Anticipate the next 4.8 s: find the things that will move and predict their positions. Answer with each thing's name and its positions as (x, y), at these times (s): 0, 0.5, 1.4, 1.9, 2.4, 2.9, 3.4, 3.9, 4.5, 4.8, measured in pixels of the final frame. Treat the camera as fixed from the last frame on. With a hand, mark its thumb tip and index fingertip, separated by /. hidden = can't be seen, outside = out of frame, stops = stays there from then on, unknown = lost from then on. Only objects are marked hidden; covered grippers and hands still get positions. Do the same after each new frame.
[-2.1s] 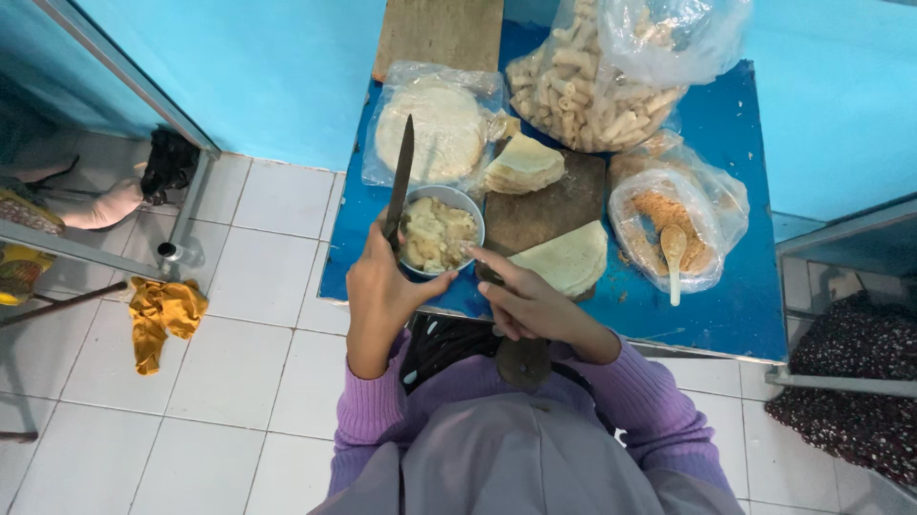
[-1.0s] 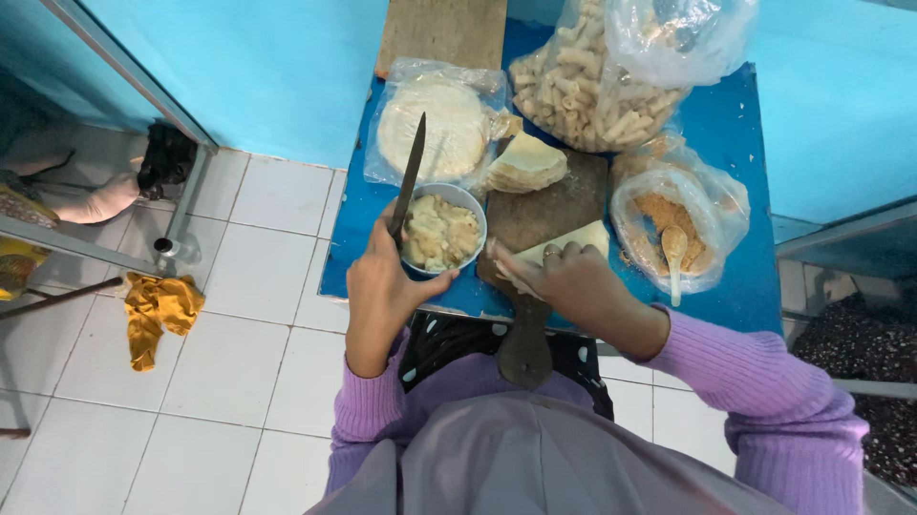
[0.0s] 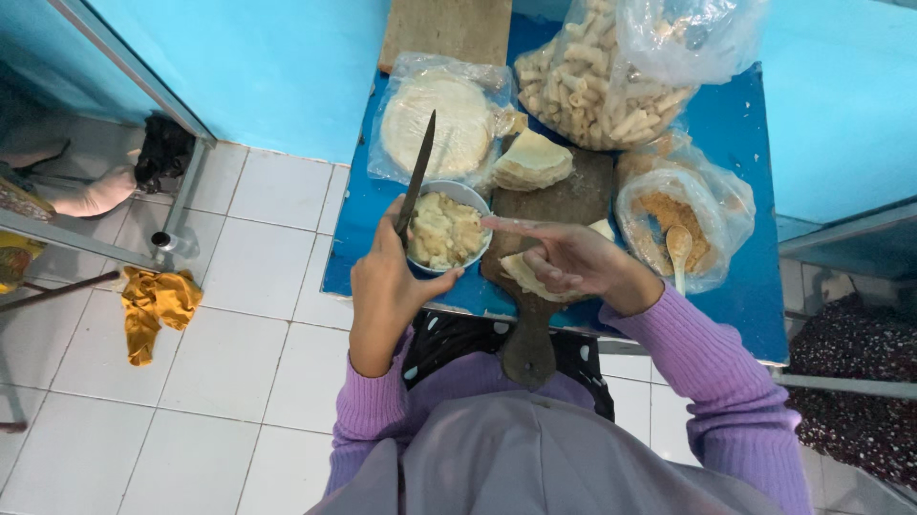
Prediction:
knife with wooden handle: (417, 177) (419, 177) (424, 177) (427, 178) (476, 223) (466, 246) (463, 260) (418, 229) (437, 251) (430, 212)
left hand: (460, 271)/(398, 197) (461, 272)/(399, 199) (463, 271)/(401, 197) (465, 271)/(402, 193) (451, 280)/(440, 267) (454, 281)/(441, 282) (451, 292)/(440, 288) (465, 269)/(440, 254) (465, 269)/(444, 261) (446, 241)/(427, 235)
right hand: (528, 234)/(487, 224) (536, 227)/(494, 226) (544, 206)/(490, 211) (529, 217)/(478, 221) (537, 231)/(492, 197) (534, 247)/(493, 205) (530, 254)/(488, 210) (525, 268)/(478, 233) (518, 305)/(474, 265) (520, 302)/(480, 253)

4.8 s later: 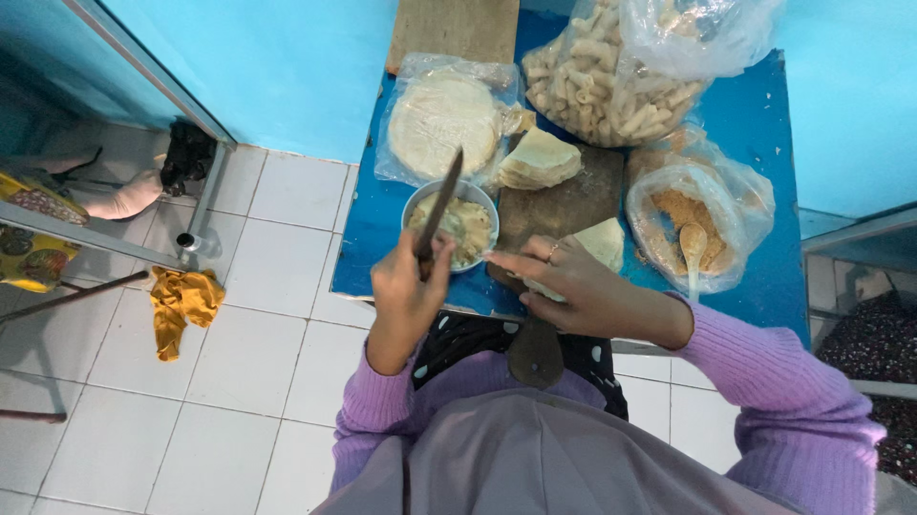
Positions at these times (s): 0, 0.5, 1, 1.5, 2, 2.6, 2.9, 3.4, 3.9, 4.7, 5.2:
knife with wooden handle: (437, 212) (435, 194) (455, 191) (530, 266) (604, 279) (592, 292) (592, 293) (593, 292) (589, 295) (571, 269) (572, 272)
left hand: (453, 241)/(435, 235) (450, 245)/(427, 231) (438, 239)/(421, 223) (550, 300)/(551, 281) (562, 308)/(562, 276) (567, 318)/(561, 273) (567, 318)/(563, 271) (566, 317)/(563, 269) (571, 326)/(563, 267) (557, 316)/(552, 259) (556, 319)/(557, 271)
right hand: (529, 302)/(488, 253) (560, 297)/(534, 257) (571, 302)/(561, 263) (547, 335)/(603, 253) (611, 344)/(630, 290) (611, 347)/(607, 292) (611, 343)/(604, 287) (614, 340)/(608, 292) (607, 350)/(603, 295) (583, 315)/(583, 266) (582, 317)/(581, 270)

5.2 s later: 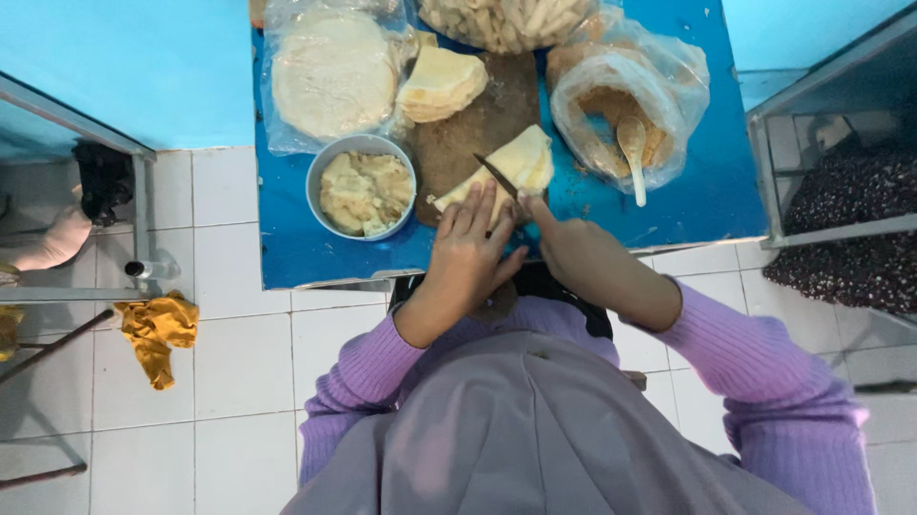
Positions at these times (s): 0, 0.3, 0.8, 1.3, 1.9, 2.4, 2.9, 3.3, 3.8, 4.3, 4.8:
knife with wooden handle: (521, 202) (524, 203) (513, 188) (524, 205) (572, 260) (743, 178) (696, 186) (718, 185) stops
stack of cut pastry wrappers: (521, 162) (521, 162) (521, 162) (521, 162) (521, 162) (521, 162) (521, 162) (521, 162) (521, 162) (520, 173) (511, 178)
quarter stack of pastry wrappers: hidden hidden hidden (468, 195) (468, 195) (484, 200) (474, 213) (468, 225) (465, 217) (509, 171) hidden
left hand: (520, 252)/(508, 204) (513, 240)/(502, 199) (510, 246)/(502, 203) (508, 248)/(504, 206) (498, 234)/(500, 201) (498, 210)/(462, 186) (481, 213)/(462, 176) (476, 220)/(457, 197) (463, 212)/(450, 193) (461, 193)/(437, 142) (309, 67)/(283, 37)
right hand: (545, 243)/(533, 196) (544, 250)/(532, 201) (533, 236)/(523, 193) (547, 257)/(535, 209) (599, 312)/(585, 256) (716, 209)/(772, 167) (665, 218)/(715, 165) (589, 255)/(586, 207) (541, 233)/(529, 199) (527, 159)/(532, 96) (444, 155)/(402, 69)

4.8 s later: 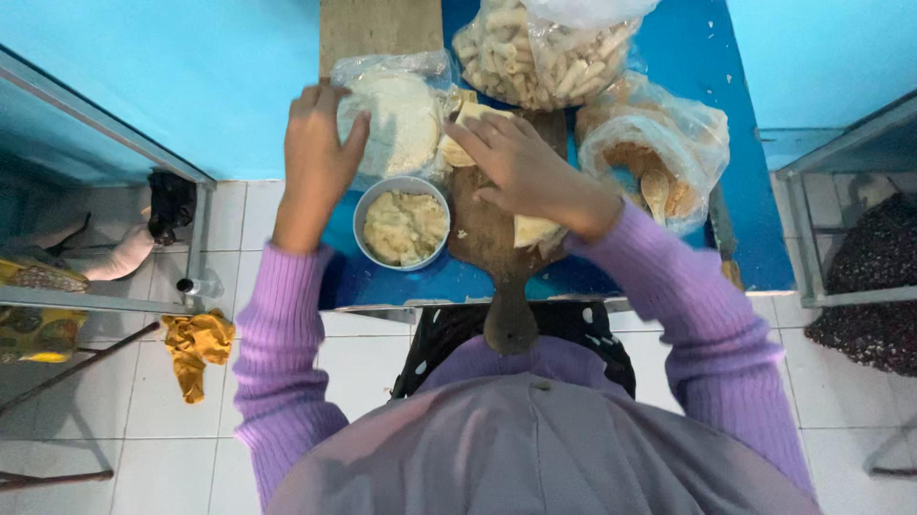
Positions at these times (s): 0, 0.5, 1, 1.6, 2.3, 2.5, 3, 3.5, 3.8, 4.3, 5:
stack of cut pastry wrappers: (536, 232) (536, 232) (536, 232) (536, 232) (536, 232) (536, 232) (536, 232) (536, 232) (541, 217) (542, 211) (465, 169)
wedge stack of pastry wrappers: (467, 136) (459, 143) (457, 143) (478, 84) (407, 92) (378, 85) (385, 131) stops
clear plastic bag of round wrappers: (393, 120) (386, 108) (385, 103) (397, 104) (341, 89) (310, 78) (378, 82) (391, 99) (386, 118) stops
left hand: (364, 116)/(344, 91) (441, 175)/(427, 140) (433, 173)/(428, 155) (391, 104)/(399, 116) (255, 58)/(276, 65) (205, 61)/(229, 63) (357, 99)/(371, 99) (450, 140)/(430, 151) (505, 332)/(512, 287) (561, 384)/(557, 345) (571, 392)/(562, 357)
right hand: (477, 196)/(445, 120) (476, 152)/(435, 85) (466, 154)/(427, 82) (469, 99)/outside (414, 107)/(386, 24) (397, 100)/(360, 25) (474, 144)/(446, 105) (556, 263)/(508, 187) (565, 233)/(517, 197) (553, 229)/(527, 183) (480, 194)/(461, 128)

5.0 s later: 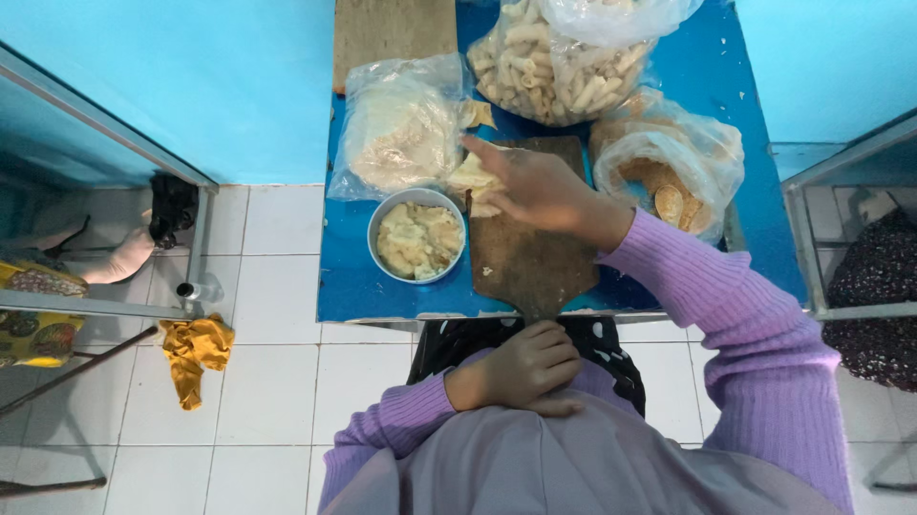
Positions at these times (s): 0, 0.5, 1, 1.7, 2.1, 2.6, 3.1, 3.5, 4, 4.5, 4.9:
stack of cut pastry wrappers: (477, 180) (474, 178) (496, 181) stops
quarter stack of pastry wrappers: hidden hidden (496, 117) (557, 172) (513, 226) (508, 253) (497, 254) (496, 254) (500, 251) (505, 261) (492, 259)
single pastry wrapper piece: hidden hidden hidden hidden hidden hidden hidden hidden hidden (540, 247) (549, 216)
left hand: (580, 407)/(570, 371) (578, 406)/(567, 369) (561, 357)/(570, 338) (496, 213)/(498, 173) (511, 259)/(521, 232) (502, 268)/(504, 250) (486, 270)/(488, 251) (480, 274)/(484, 247) (500, 277)/(511, 258) (486, 270)/(498, 248) (466, 275)/(480, 252)
right hand: (490, 205)/(472, 139) (490, 183)/(451, 135) (519, 130)/(518, 54) (562, 200)/(614, 159) (537, 251)/(566, 204) (573, 223)/(595, 186) (553, 233)/(550, 203) (544, 250)/(552, 213) (516, 274)/(526, 236) (555, 245)/(575, 205) (561, 232)/(558, 211)

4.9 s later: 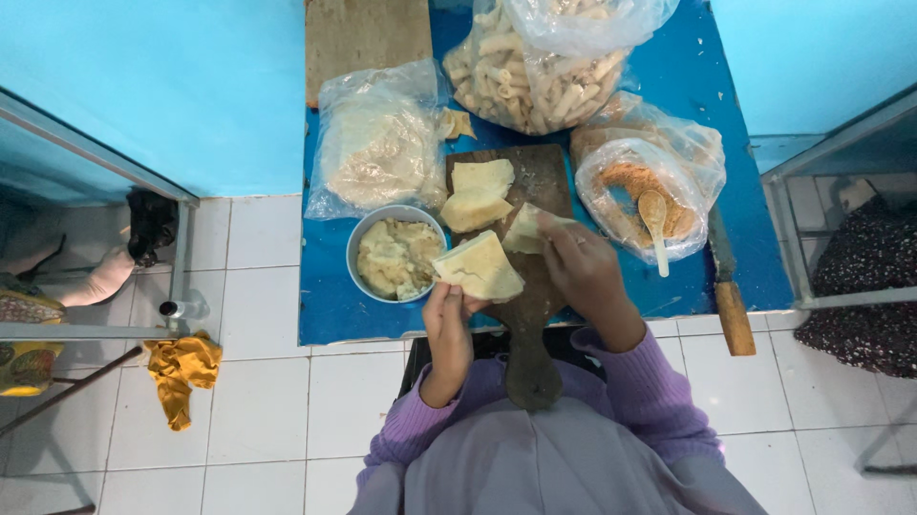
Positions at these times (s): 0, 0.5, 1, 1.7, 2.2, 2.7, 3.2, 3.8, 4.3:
quarter stack of pastry wrappers: (479, 267) (485, 266) (490, 266) (506, 281) (492, 280) (485, 280) (484, 276) (487, 269) (499, 274)
torn pastry wrapper piece: hidden hidden hidden (535, 245) (555, 200) (538, 256) (513, 160) (463, 134) (463, 134)
left hand: (453, 285)/(466, 261) (465, 285)/(474, 258) (496, 292)/(499, 263) (499, 294)/(499, 271) (481, 295)/(484, 272) (473, 297)/(475, 270) (472, 292)/(478, 267) (487, 296)/(498, 270) (511, 301)/(495, 255)
right hand: (547, 239)/(542, 219) (531, 264)/(538, 236) (518, 283)/(528, 242) (542, 263)/(549, 215) (579, 226)/(566, 210) (565, 258)/(559, 241) (545, 189)/(541, 132) (507, 295)/(508, 261) (520, 294)/(518, 244)

